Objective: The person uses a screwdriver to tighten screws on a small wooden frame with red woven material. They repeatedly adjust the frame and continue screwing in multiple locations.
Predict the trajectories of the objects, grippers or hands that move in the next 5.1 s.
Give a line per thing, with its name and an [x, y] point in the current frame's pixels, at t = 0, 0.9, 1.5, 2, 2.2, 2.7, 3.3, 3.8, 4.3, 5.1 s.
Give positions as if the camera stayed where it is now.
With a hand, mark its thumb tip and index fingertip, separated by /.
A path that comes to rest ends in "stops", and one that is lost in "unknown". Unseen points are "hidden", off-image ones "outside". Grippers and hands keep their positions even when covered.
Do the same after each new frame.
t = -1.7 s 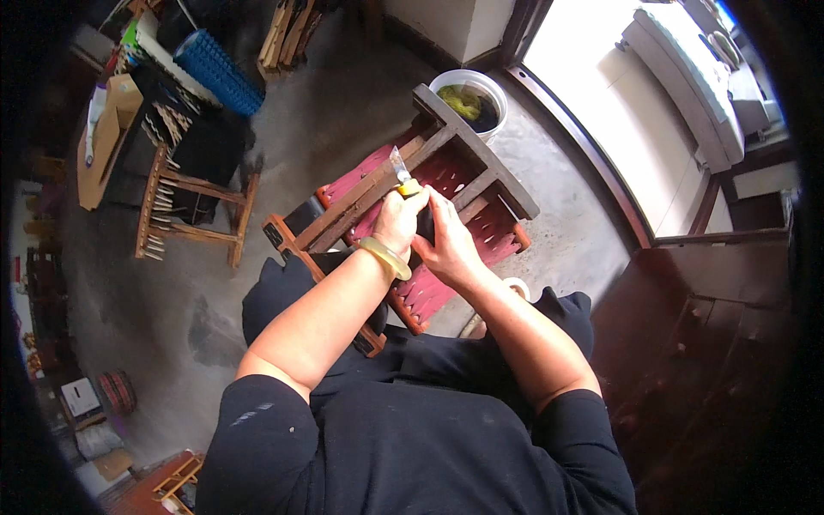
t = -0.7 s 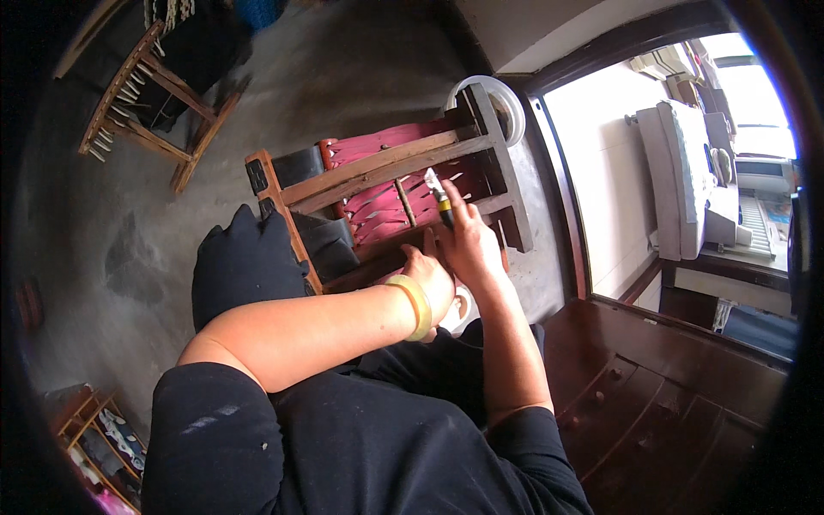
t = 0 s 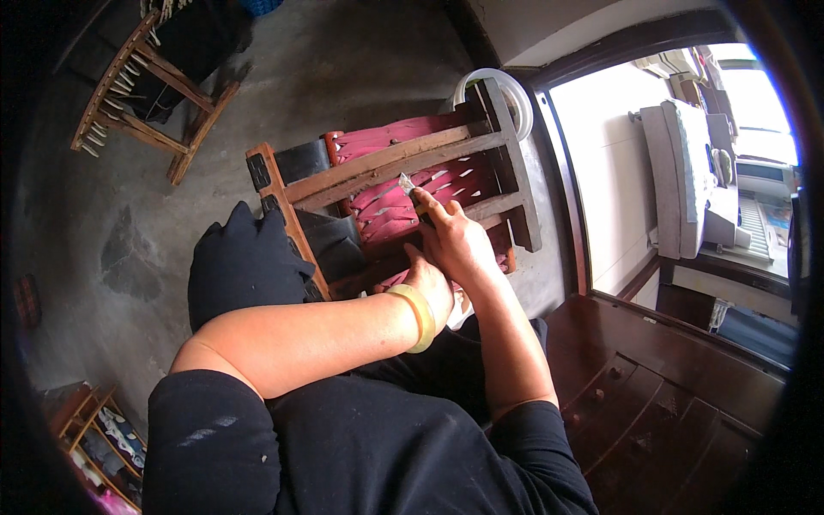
yellow and black utility knife: [420, 203] [437, 204] [432, 189] [415, 192] [408, 195] [409, 190] [405, 187] [381, 193] [403, 192] [417, 190]
left hand: [433, 312]/[431, 281] [442, 323]/[441, 273] [451, 317]/[447, 279] [445, 319]/[442, 294] [435, 324]/[434, 299] [430, 316]/[436, 296] [425, 310]/[432, 295] [425, 305]/[435, 291] [427, 320]/[422, 303] [429, 318]/[423, 300]
right hand: [426, 230]/[421, 190] [437, 223]/[442, 186] [439, 226]/[437, 171] [418, 252]/[417, 177] [414, 252]/[407, 179] [419, 245]/[409, 177] [423, 222]/[408, 174] [410, 224]/[384, 181] [422, 220]/[405, 180] [434, 221]/[423, 173]

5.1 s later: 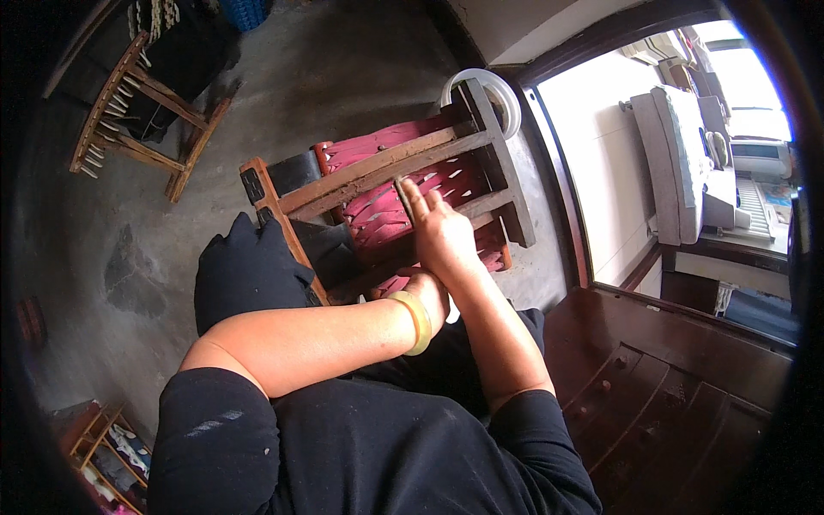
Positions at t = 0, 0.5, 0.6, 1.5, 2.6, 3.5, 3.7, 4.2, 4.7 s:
yellow and black utility knife: [407, 193] [407, 187] [424, 180] [418, 181] [427, 175] [393, 186] [441, 173] [425, 180] [421, 182]
left hand: [427, 319]/[421, 301] [427, 325]/[423, 303] [428, 324]/[428, 294] [432, 324]/[424, 294] [430, 313]/[432, 292] [429, 321]/[425, 301] [429, 320]/[433, 281] [422, 313]/[422, 289] [425, 313]/[425, 286]
right hand: [426, 223]/[412, 177] [426, 218]/[414, 174] [442, 214]/[430, 168] [436, 212]/[423, 170] [441, 216]/[432, 163] [416, 219]/[396, 173] [453, 203]/[447, 160] [442, 214]/[431, 169] [439, 216]/[424, 170]

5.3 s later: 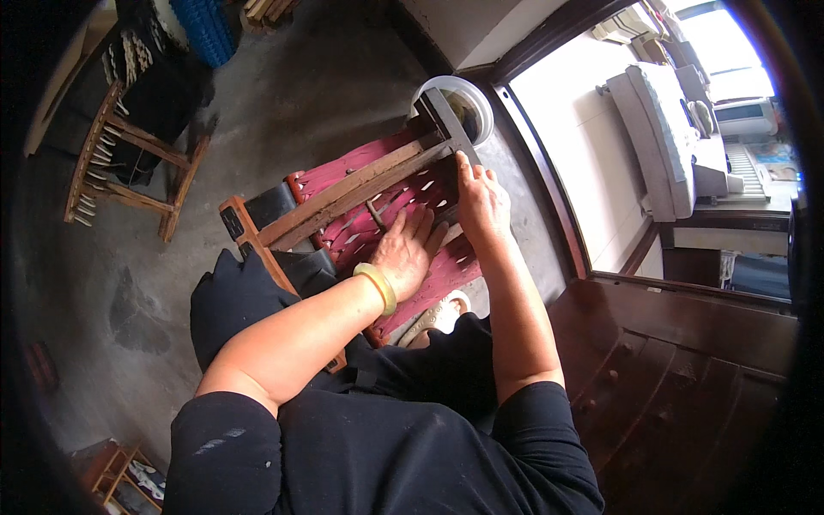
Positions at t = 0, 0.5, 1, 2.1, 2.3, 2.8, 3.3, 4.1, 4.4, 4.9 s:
yellow and black utility knife: [458, 157] [455, 155] [444, 159] [445, 154] [450, 151] [453, 148] [459, 146] [439, 158] [424, 167] [408, 175]
left hand: [424, 251]/[448, 218] [420, 251]/[444, 218] [421, 252]/[442, 220] [420, 252]/[440, 223] [421, 252]/[443, 221] [423, 253]/[444, 222] [420, 253]/[444, 221] [421, 255]/[439, 225] [419, 254]/[433, 229] [422, 256]/[424, 239]
right hand: [467, 188]/[463, 153] [464, 183]/[462, 151] [454, 191]/[451, 154] [452, 184]/[451, 148] [455, 177]/[457, 145] [458, 174]/[459, 142] [463, 175]/[464, 141] [446, 189]/[444, 155] [433, 200]/[431, 160] [424, 204]/[416, 168]

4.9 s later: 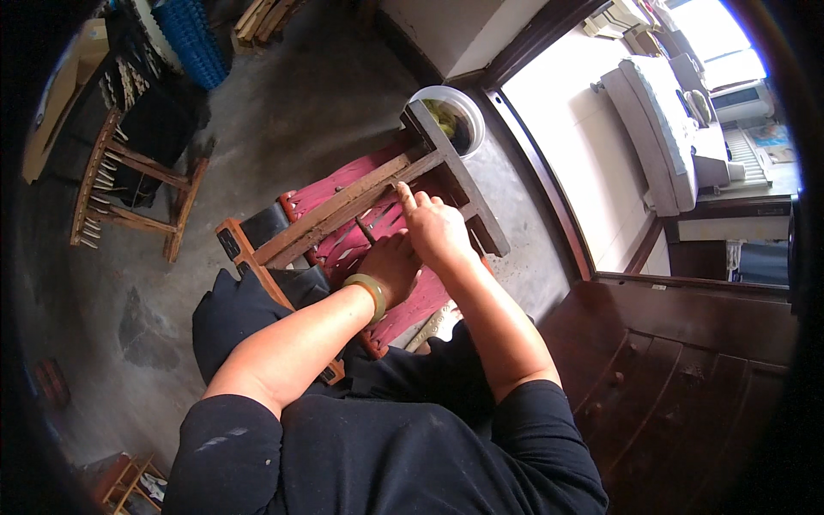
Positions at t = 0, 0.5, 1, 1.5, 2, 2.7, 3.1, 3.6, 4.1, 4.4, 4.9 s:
yellow and black utility knife: [398, 189] [405, 187] [419, 181] [424, 177] [437, 168] [412, 180] [438, 164] [441, 168] [444, 163] [436, 167] [443, 165]
left hand: [416, 268]/[418, 251] [415, 271]/[421, 249] [415, 266]/[425, 241] [414, 264]/[429, 238] [414, 265]/[429, 237] [411, 270]/[422, 246] [414, 267]/[432, 236] stops
right hand: [415, 217]/[405, 181] [419, 217]/[411, 180] [432, 210]/[426, 177] [435, 205]/[432, 172] [445, 195]/[443, 162] [424, 209]/[421, 175] [444, 188]/[446, 159] [448, 195]/[449, 165] [455, 194]/[453, 156] [449, 197]/[442, 161] [453, 195]/[449, 159]

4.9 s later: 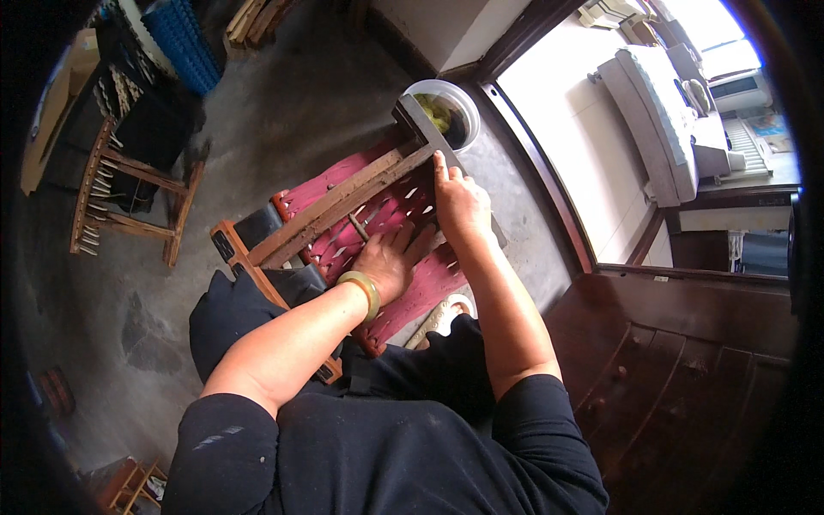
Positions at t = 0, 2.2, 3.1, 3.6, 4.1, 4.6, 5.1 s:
yellow and black utility knife: [436, 160] [428, 160] [409, 168] [442, 175] [464, 204] [498, 219] [490, 331]
wooden folding stool frame: [362, 237] [361, 236] [360, 235] [363, 236] [363, 237] [367, 246] [383, 266]
left hand: [411, 261]/[430, 226] [411, 262]/[424, 232] [408, 265]/[420, 237] [412, 264]/[430, 224] [408, 270]/[413, 215] [405, 279]/[415, 220] [414, 304]/[425, 240]
right hand: [447, 190]/[442, 154] [438, 193]/[430, 155] [426, 200]/[414, 162] [440, 182]/[448, 169] [457, 179]/[466, 186] [495, 198]/[503, 176] [479, 331]/[489, 315]

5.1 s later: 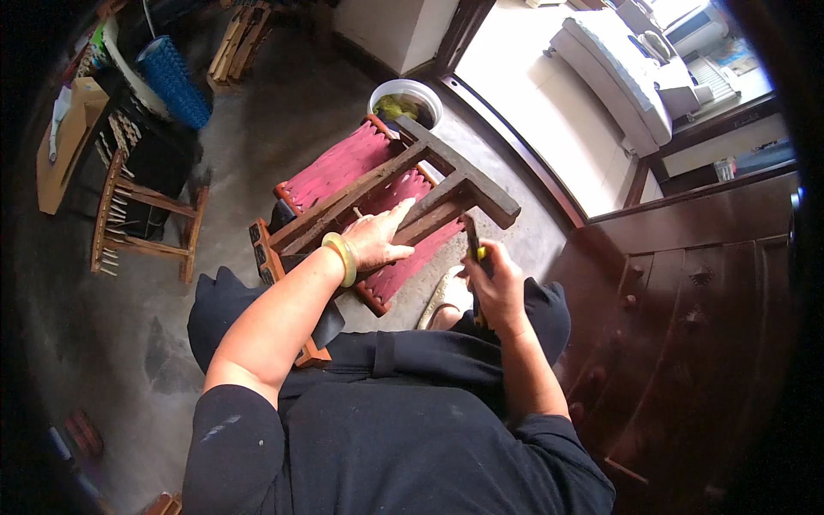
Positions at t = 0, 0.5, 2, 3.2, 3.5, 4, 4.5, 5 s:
yellow and black utility knife: [478, 257] [442, 236] [422, 167] [369, 208] [431, 176] [366, 203] [430, 265] [443, 275]
left hand: [408, 253]/[407, 199] [413, 253]/[416, 201] [413, 254]/[417, 204] [409, 255]/[414, 203] [414, 257]/[419, 205] [409, 256]/[412, 203] [414, 259]/[423, 211] [408, 265]/[419, 219]
right hand: [467, 259]/[473, 243] [443, 246]/[442, 228] [421, 197]/[423, 169] [379, 232]/[379, 206] [430, 189]/[433, 166] [372, 230]/[370, 209] [427, 243]/[425, 235] [453, 291]/[446, 267]

